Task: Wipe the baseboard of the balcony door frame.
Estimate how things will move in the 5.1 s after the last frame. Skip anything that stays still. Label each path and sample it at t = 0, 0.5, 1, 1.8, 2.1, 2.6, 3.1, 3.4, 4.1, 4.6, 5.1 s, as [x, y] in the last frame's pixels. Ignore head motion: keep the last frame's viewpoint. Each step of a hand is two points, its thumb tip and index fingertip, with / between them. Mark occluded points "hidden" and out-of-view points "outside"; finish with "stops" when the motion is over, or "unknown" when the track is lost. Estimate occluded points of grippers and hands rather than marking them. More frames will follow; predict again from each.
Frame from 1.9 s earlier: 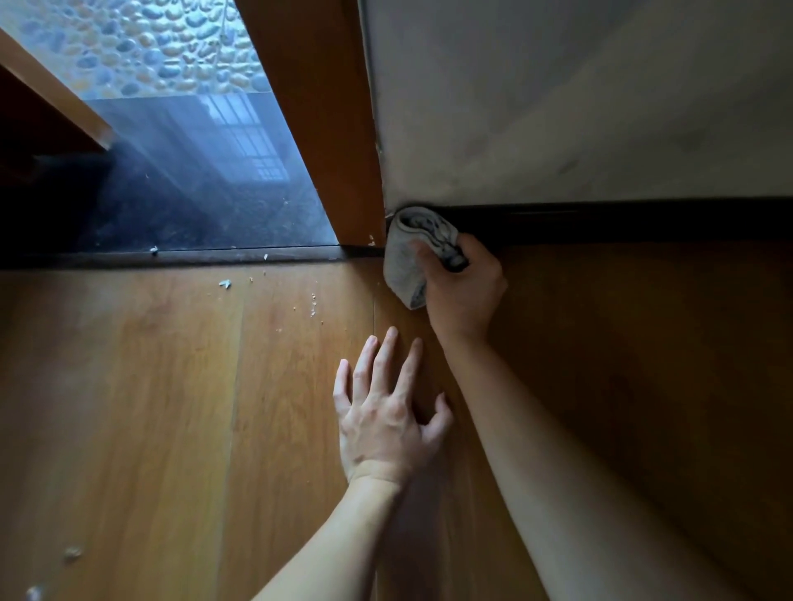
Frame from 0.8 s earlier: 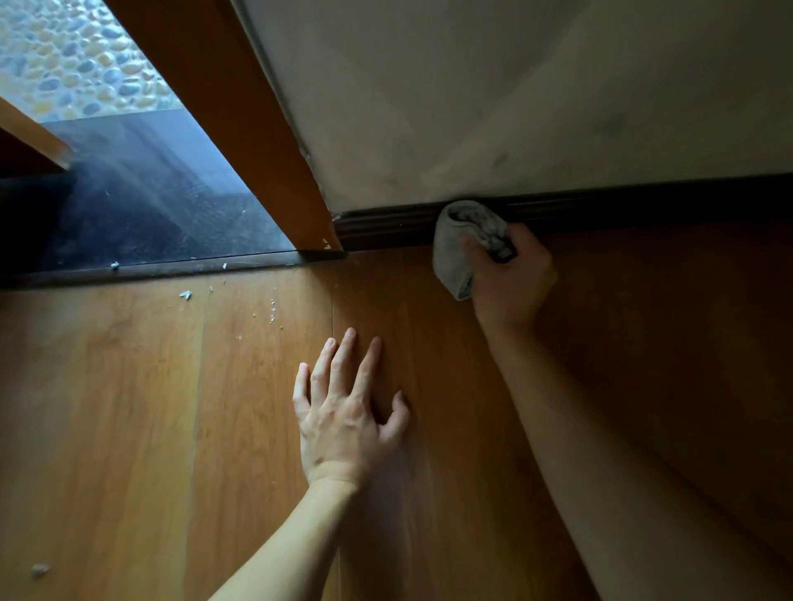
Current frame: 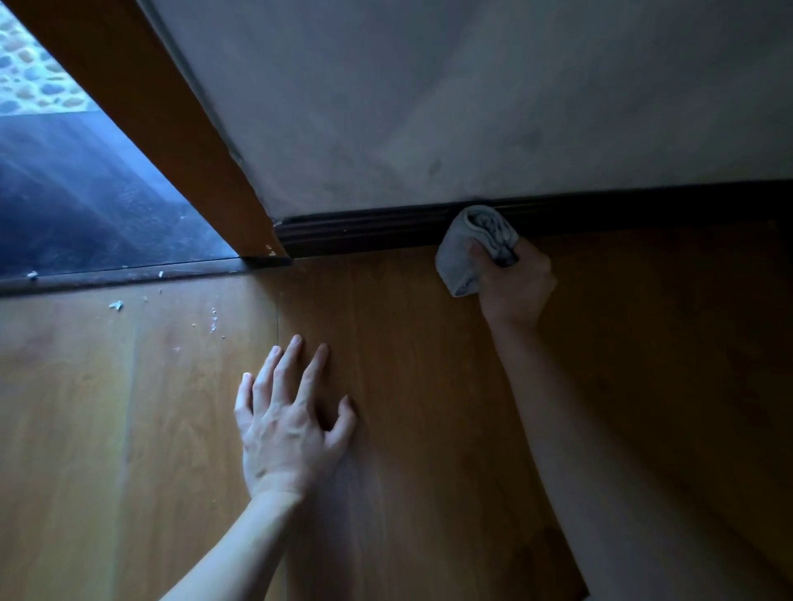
folded gray cloth: [468, 247] [413, 250] [337, 257] [441, 244] [436, 246] [469, 241] [486, 239] [464, 237] [531, 236] [580, 234] [523, 235]
left hand: [341, 399]/[318, 350] [342, 401]/[318, 350] [342, 403]/[320, 350] [440, 373]/[412, 334] [436, 374]/[408, 334] [436, 375]/[409, 334] [436, 376]/[408, 334] [437, 376]/[408, 333] [449, 361]/[448, 310] [456, 370]/[450, 312] [453, 377]/[451, 313]
right hand: [473, 240]/[491, 238] [410, 244]/[434, 244] [332, 250]/[364, 249] [440, 232]/[461, 246] [437, 237]/[454, 246] [472, 232]/[488, 241] [489, 230]/[503, 239] [463, 229]/[479, 239] [540, 230]/[549, 240] [593, 226]/[601, 244] [531, 232]/[539, 262]

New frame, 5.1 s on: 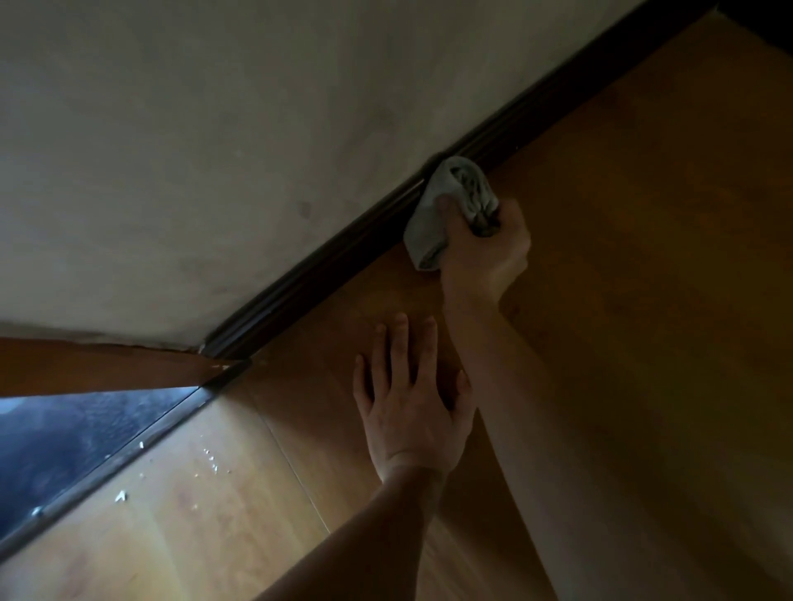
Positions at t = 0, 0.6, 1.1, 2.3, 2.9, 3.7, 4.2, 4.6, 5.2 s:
folded gray cloth: [444, 208] [443, 232] [480, 173] [590, 98] [606, 84] [542, 134] [547, 136] [582, 102] [605, 83]
left hand: [463, 381]/[424, 322] [466, 366]/[430, 319] [507, 326]/[492, 281] [509, 326]/[496, 270] [510, 326]/[496, 270] [509, 325]/[498, 270] [510, 328]/[498, 264] [515, 323]/[502, 263] [563, 279]/[563, 219]
right hand: [451, 198]/[476, 228] [455, 219]/[464, 239] [489, 159]/[499, 153] [598, 84]/[618, 94] [615, 75]/[638, 99] [557, 123]/[562, 150] [554, 119]/[568, 112] [596, 87]/[610, 84] [620, 61]/[632, 67]

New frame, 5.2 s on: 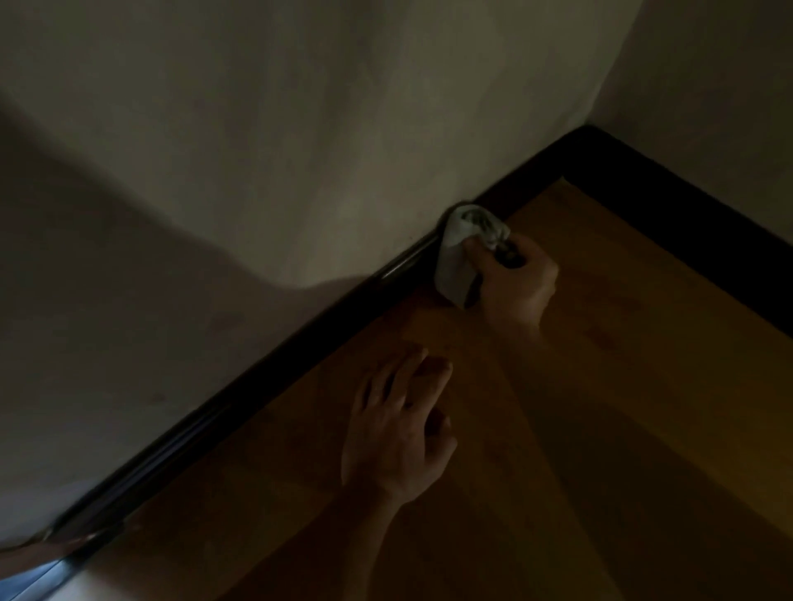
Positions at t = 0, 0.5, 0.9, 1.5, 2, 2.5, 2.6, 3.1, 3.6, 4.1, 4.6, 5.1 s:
folded gray cloth: [465, 250] [466, 248] [535, 197] [492, 236] [472, 248] [480, 259] [497, 249] [530, 205] [530, 202] [567, 177] [506, 222] [495, 231]
left hand: [446, 425]/[444, 363] [444, 425]/[444, 365] [449, 423]/[446, 364] [446, 425]/[444, 365] [447, 424]/[443, 364] [458, 399]/[456, 352] [472, 389]/[471, 342] [481, 386]/[477, 333] [480, 387]/[477, 337] stops
right hand: [472, 236]/[485, 239] [472, 234]/[488, 234] [547, 184]/[563, 190] [494, 229]/[504, 243] [479, 239]/[486, 253] [488, 252]/[499, 257] [507, 244]/[516, 247] [542, 193]/[551, 200] [541, 189]/[555, 186] [581, 166]/[585, 175] [514, 213]/[522, 220] [501, 221]/[509, 229]

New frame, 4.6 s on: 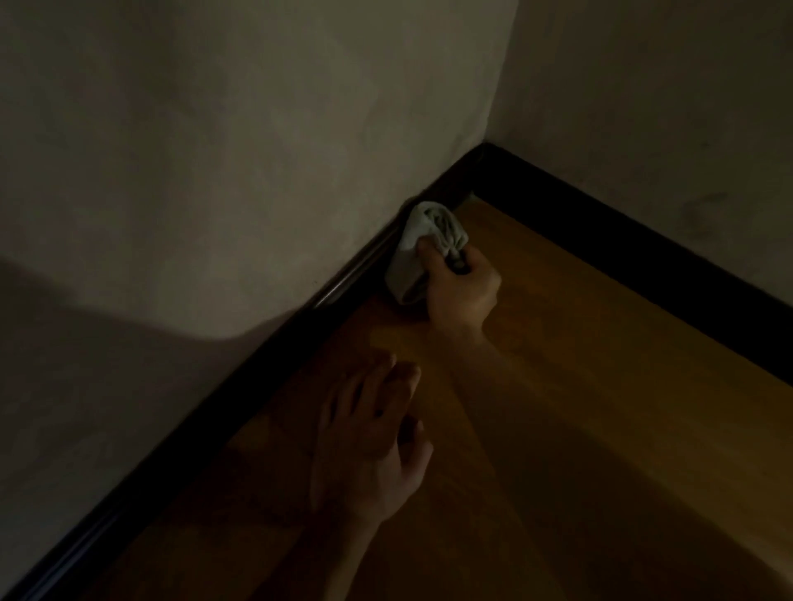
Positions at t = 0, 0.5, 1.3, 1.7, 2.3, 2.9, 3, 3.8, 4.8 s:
folded gray cloth: [420, 248] [411, 259] [473, 196] [428, 247] [533, 258] [507, 204] [493, 196] [494, 197] [565, 242]
left hand: [417, 433]/[409, 372] [419, 436]/[412, 374] [423, 435]/[416, 372] [422, 449]/[427, 369] [433, 402]/[464, 350] [428, 414]/[455, 366] [427, 418]/[450, 378] [423, 426]/[451, 377] [425, 417]/[462, 361]
right hand: [427, 239]/[437, 244] [414, 248]/[425, 254] [487, 179]/[495, 198] [434, 235]/[446, 236] [545, 246]/[557, 261] [521, 199]/[523, 215] [504, 189]/[511, 208] [511, 181]/[515, 205] [587, 233]/[578, 265]

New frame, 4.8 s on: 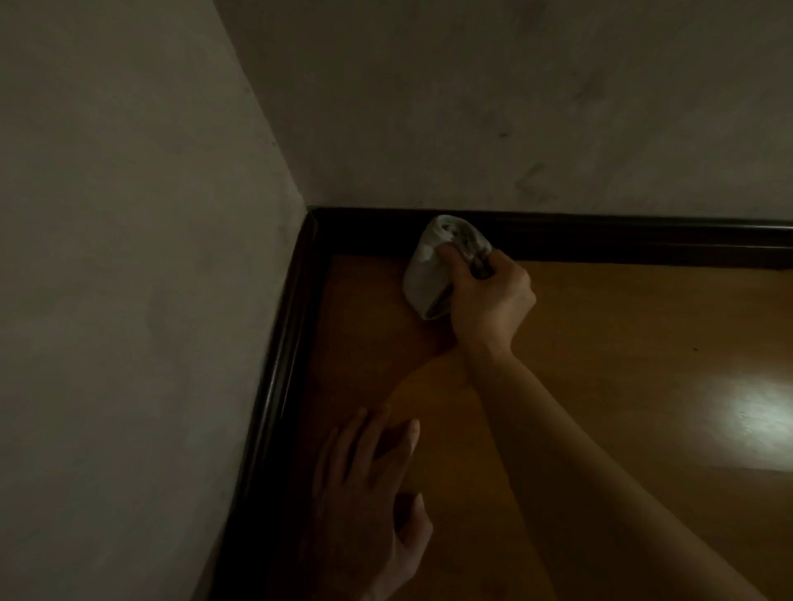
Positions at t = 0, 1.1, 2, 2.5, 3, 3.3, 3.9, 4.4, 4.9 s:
folded gray cloth: [439, 263] [439, 264] [531, 270] [500, 264] [496, 257] [521, 255] [572, 261] [566, 265] [496, 263]
left hand: [423, 515]/[422, 430] [420, 506]/[416, 427] [477, 471]/[463, 411] [470, 464]/[463, 401] [472, 464]/[461, 399] [472, 461]/[462, 399] [474, 459]/[462, 398] [474, 461]/[464, 399] [475, 467]/[465, 398]
right hand: [452, 246]/[463, 276] [448, 247]/[462, 267] [544, 253]/[554, 274] [512, 245]/[520, 265] [507, 238]/[514, 261] [535, 233]/[542, 258] [586, 242]/[592, 261] [583, 251]/[585, 265] [507, 248]/[513, 263]

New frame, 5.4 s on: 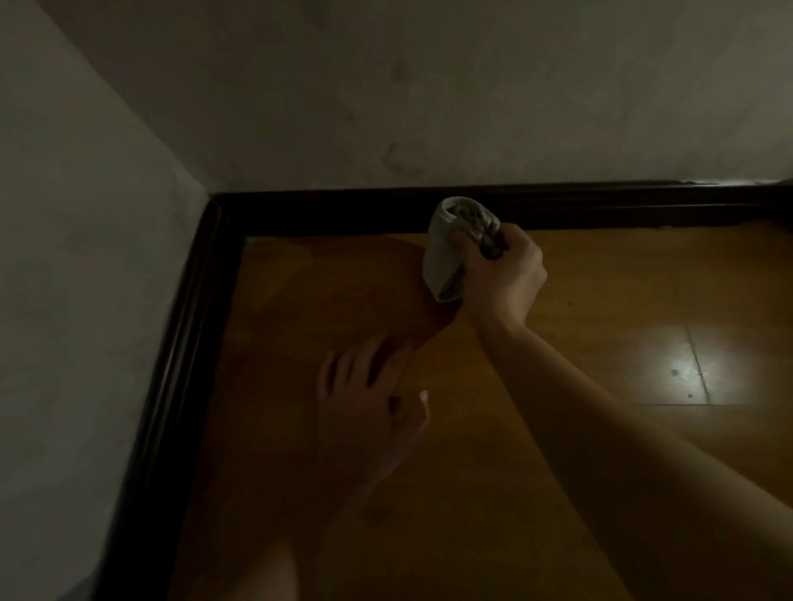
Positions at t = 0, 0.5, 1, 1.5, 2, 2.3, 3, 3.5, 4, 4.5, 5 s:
folded gray cloth: [455, 244] [469, 229] [457, 227] [488, 227] [503, 227] [576, 226] [526, 229] [501, 230] [476, 231] [533, 215] [561, 217]
left hand: [420, 387]/[407, 344] [442, 383]/[429, 336] [444, 382]/[432, 334] [447, 385]/[431, 334] [448, 384]/[431, 334] [447, 384]/[428, 338] [449, 384]/[430, 333] [447, 382]/[431, 334] [446, 380]/[430, 331] [443, 381]/[432, 330] [484, 362]/[467, 325]
right hand: [467, 229]/[476, 240] [478, 211]/[492, 232] [464, 210]/[476, 227] [496, 207]/[508, 224] [511, 207]/[521, 221] [594, 208]/[599, 213] [538, 220]/[545, 225] [516, 220]/[520, 239] [491, 216]/[495, 225] [544, 196]/[560, 212] [572, 197]/[584, 214]

